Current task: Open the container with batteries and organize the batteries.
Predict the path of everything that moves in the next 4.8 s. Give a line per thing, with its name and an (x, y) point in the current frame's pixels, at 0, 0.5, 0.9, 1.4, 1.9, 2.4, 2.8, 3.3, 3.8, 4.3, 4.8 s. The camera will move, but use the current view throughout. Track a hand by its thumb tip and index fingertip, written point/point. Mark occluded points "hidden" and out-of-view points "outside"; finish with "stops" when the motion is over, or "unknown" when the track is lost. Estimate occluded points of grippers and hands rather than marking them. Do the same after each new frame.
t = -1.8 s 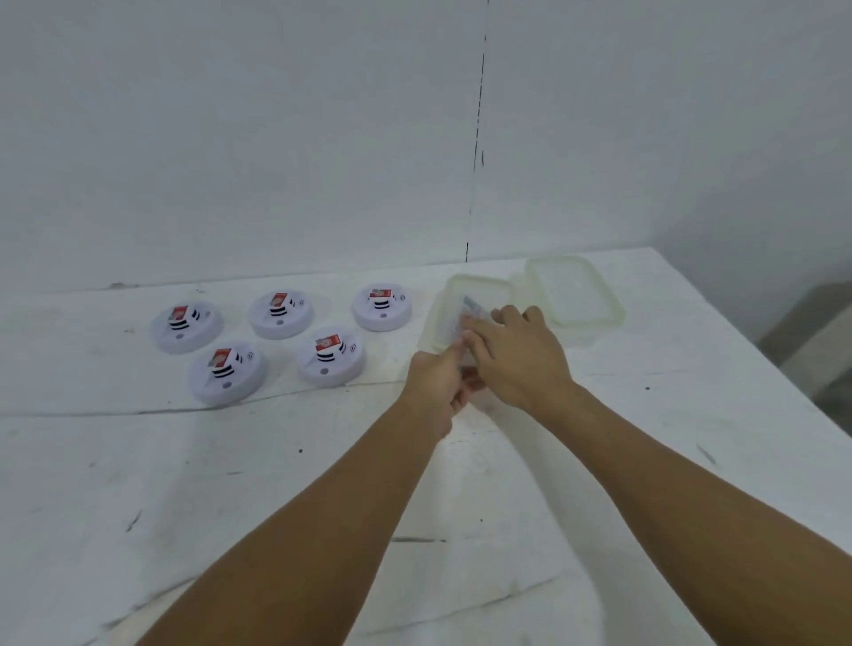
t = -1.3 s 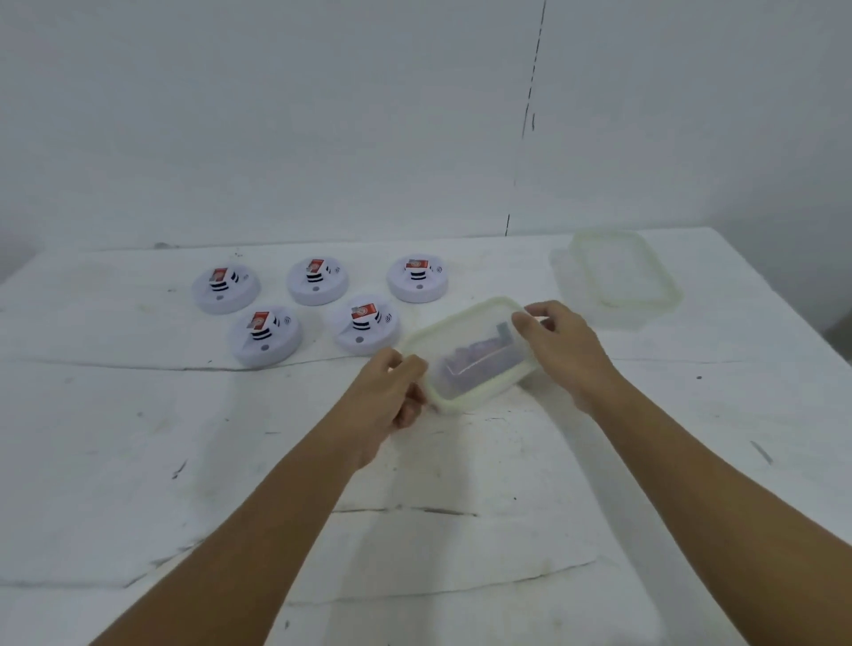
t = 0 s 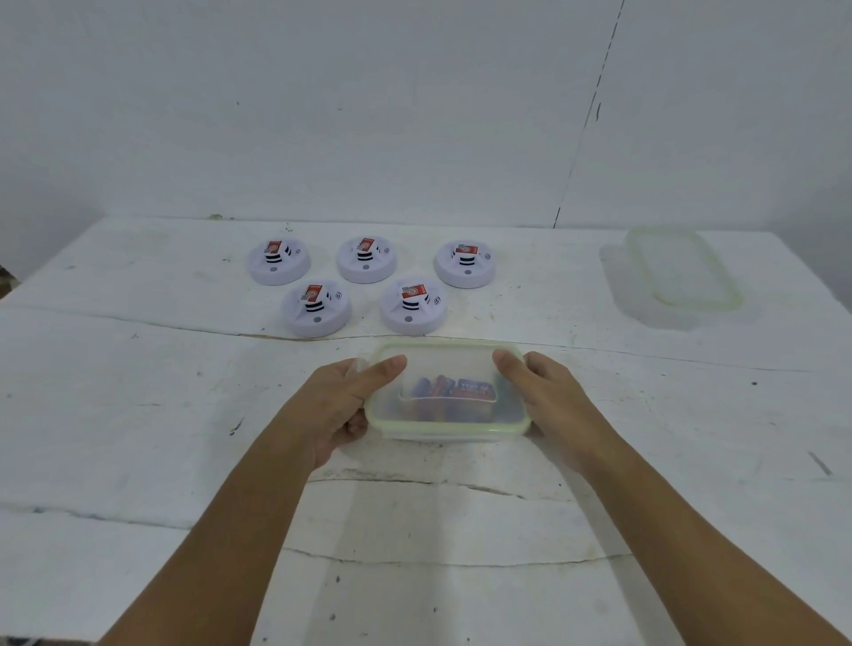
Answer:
clear plastic container of batteries: (447, 398) (451, 403) (446, 412) (448, 403) (449, 403) (455, 403) (457, 400) (468, 423) (468, 423) (457, 395) (512, 366)
clear lid with green rim: (447, 386) (450, 390) (445, 400) (449, 389) (450, 389) (455, 389) (456, 385) (538, 383) (558, 392) (545, 402) (556, 416)
left hand: (404, 355)/(381, 383) (354, 352)/(324, 387) (413, 412)/(408, 445) (411, 357)/(410, 386) (413, 356)/(389, 387) (415, 357)/(394, 387) (419, 341)/(398, 367) (539, 315)/(538, 353) (521, 350)/(522, 348) (410, 362)/(404, 393) (459, 338)/(456, 364)
right hand: (496, 345)/(516, 378) (494, 345)/(511, 341) (476, 351)/(501, 374) (465, 354)/(476, 381) (468, 355)/(474, 384) (469, 356)/(470, 378) (478, 348)/(515, 335) (560, 293)/(516, 307) (565, 360)/(570, 339) (572, 376)/(579, 356) (566, 366)/(579, 354)

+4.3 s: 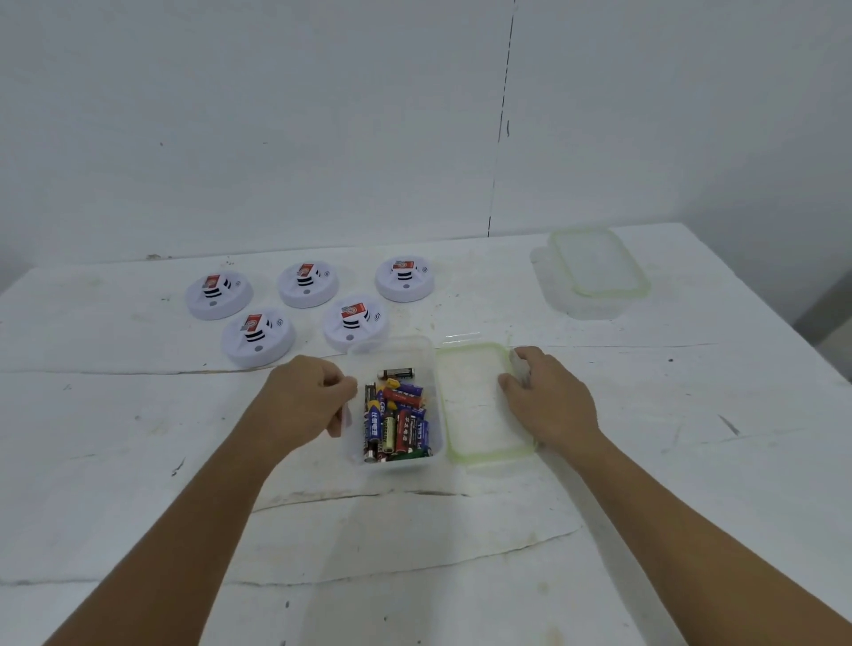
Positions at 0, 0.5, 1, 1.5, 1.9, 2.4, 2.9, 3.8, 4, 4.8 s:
clear plastic container of batteries: (394, 405) (439, 371) (479, 383) (481, 381) (490, 348) (494, 285) (495, 272) stops
clear lid with green rim: (485, 401) (494, 414) (485, 430) (488, 430) (491, 393) (495, 323) (495, 309) stops
empty clear plastic container: (592, 273) (592, 273) (592, 273) (592, 273) (592, 273) (592, 273) (592, 273) (592, 276) (604, 283) (596, 301)
clear lid with green rim: (599, 261) (599, 261) (599, 261) (599, 261) (599, 261) (599, 261) (599, 261) (599, 263) (612, 269) (603, 285)
left hand: (348, 379)/(345, 409) (391, 350)/(391, 375) (435, 361)/(429, 381) (450, 375)/(448, 390) (459, 337)/(463, 357) (473, 293)/(484, 307) (474, 275)/(478, 289) (540, 270)/(532, 286) (585, 296)/(583, 327) (590, 316)/(582, 320)
right hand: (507, 373)/(515, 354) (501, 365)/(514, 352) (508, 360)/(506, 355) (533, 362)/(539, 363) (550, 340)/(533, 344) (538, 277)/(521, 291) (537, 270)/(523, 291) (593, 279)/(596, 264) (593, 283)/(601, 269) (610, 292)/(600, 288)

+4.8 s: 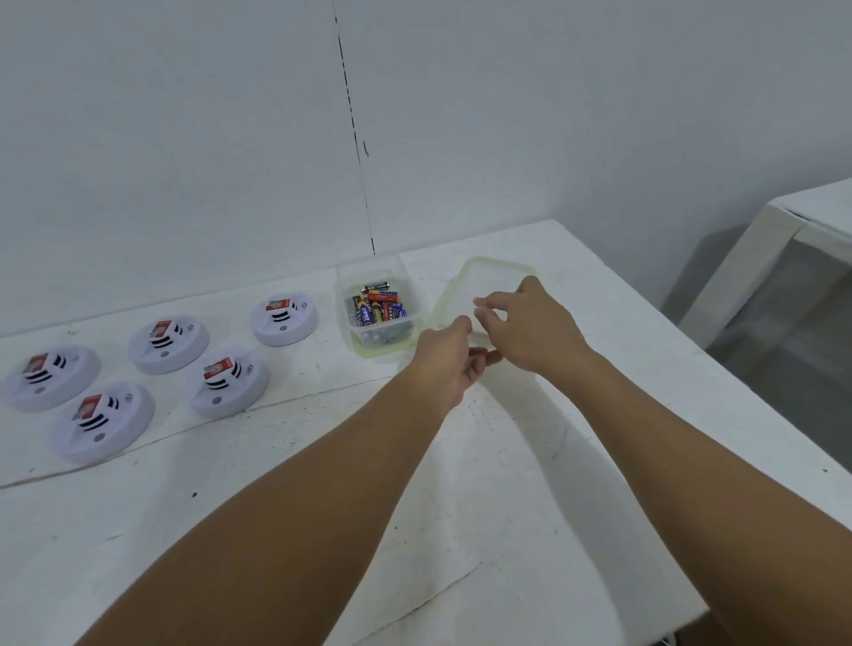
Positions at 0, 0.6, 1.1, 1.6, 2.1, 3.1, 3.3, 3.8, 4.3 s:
empty clear plastic container: (477, 313) (401, 402) (262, 486) (261, 489) (256, 494) (259, 492) (263, 509) (274, 512) (270, 512)
clear lid with green rim: (479, 297) (402, 389) (268, 473) (269, 473) (267, 478) (276, 470) (280, 488) (294, 489) (293, 488)
left hand: (469, 331)/(465, 334) (340, 411)/(331, 421) (194, 484)/(178, 506) (191, 487)/(178, 514) (185, 486)/(128, 527) (176, 521)/(211, 550) (172, 479)/(197, 511) (237, 460)/(261, 491) (237, 463)/(271, 475)
right hand: (482, 305)/(476, 300) (442, 348)/(449, 361) (301, 421)/(343, 432) (316, 416)/(343, 435) (312, 422)/(333, 438) (292, 414)/(308, 426) (303, 443)/(313, 454) (289, 417)/(327, 434) (283, 420)/(326, 435)

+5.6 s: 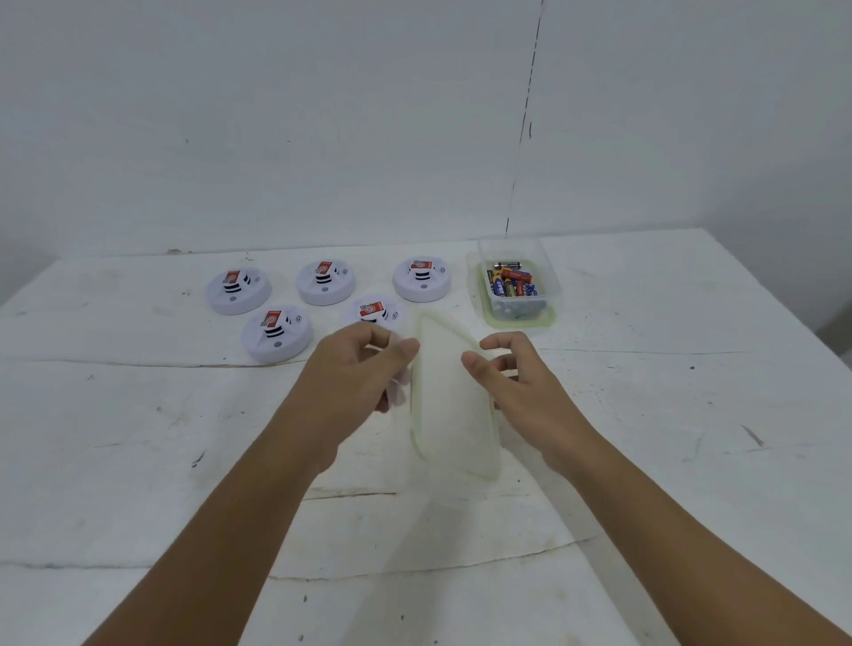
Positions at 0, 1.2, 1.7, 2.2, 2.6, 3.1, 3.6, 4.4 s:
empty clear plastic container: (450, 426) (450, 426) (497, 385) (529, 396) (529, 395) (571, 396) (671, 356) (636, 272)
clear lid with green rim: (453, 396) (527, 408) (518, 414) (525, 417) (527, 414) (567, 414) (664, 374) (631, 288)
left hand: (411, 337)/(407, 357) (395, 400)/(365, 407) (439, 366)/(434, 375) (474, 376)/(464, 383) (489, 351)/(449, 389) (548, 383)/(514, 412) (636, 354)/(608, 386) (623, 309)/(624, 310)
right hand: (469, 347)/(479, 342) (549, 384)/(545, 369) (544, 383)/(548, 371) (552, 376)/(543, 372) (555, 376)/(551, 376) (599, 395)/(586, 382) (711, 371)/(691, 371) (670, 283)/(650, 286)

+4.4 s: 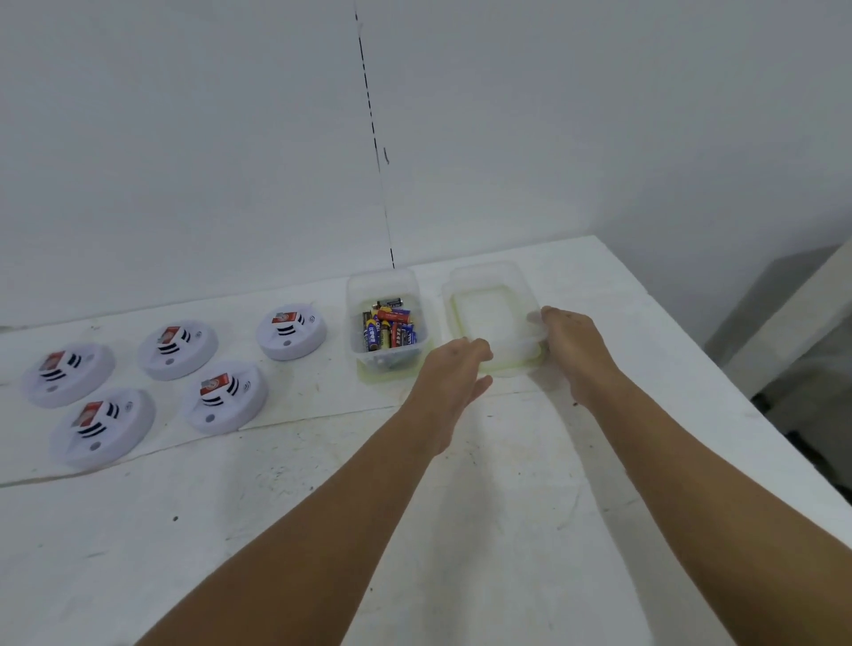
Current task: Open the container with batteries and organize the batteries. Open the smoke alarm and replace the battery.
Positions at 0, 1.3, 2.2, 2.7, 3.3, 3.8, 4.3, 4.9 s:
round white smoke alarm: (222, 396) (226, 394) (195, 395) (164, 378) (171, 393) (181, 392) (149, 375) (142, 379)
white plastic mounting plate: hidden hidden (170, 402) (124, 391) (137, 405) (138, 407) (228, 465) (251, 493)
left hand: (490, 353)/(493, 354) (240, 405)/(217, 369) (132, 364)/(207, 360) (88, 324)/(159, 329) (123, 344)/(187, 343) (138, 344)/(196, 351) (84, 342)/(136, 340) (75, 351)/(123, 340)
right hand: (545, 312)/(530, 315) (273, 411)/(281, 402) (179, 425)/(202, 359) (128, 422)/(134, 342) (125, 432)/(134, 349) (148, 443)/(141, 365) (230, 497)/(228, 430) (193, 399)/(193, 377)

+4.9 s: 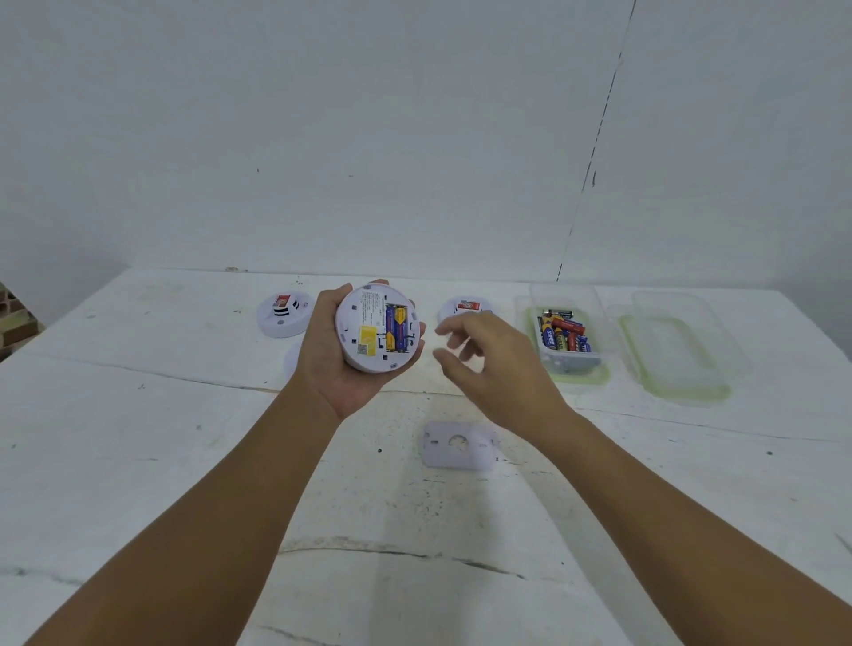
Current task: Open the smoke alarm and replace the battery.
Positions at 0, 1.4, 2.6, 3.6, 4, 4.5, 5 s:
round white smoke alarm: (378, 328) (409, 343) (415, 350) (425, 344) (420, 338) (409, 333) (405, 339)
blue and yellow battery: (401, 328) (454, 329) (454, 354) (467, 349) (463, 343) (448, 335) (446, 341)
left hand: (355, 292)/(387, 292) (389, 301)/(421, 307) (402, 305)/(435, 319) (415, 304)/(446, 316) (409, 298)/(441, 313) (398, 294)/(427, 309) (401, 300)/(429, 319)
right hand: (437, 352)/(437, 333) (457, 316)/(473, 307) (418, 371)/(423, 337) (439, 364)/(443, 344) (430, 354)/(433, 331) (422, 354)/(429, 338) (417, 360)/(424, 342)

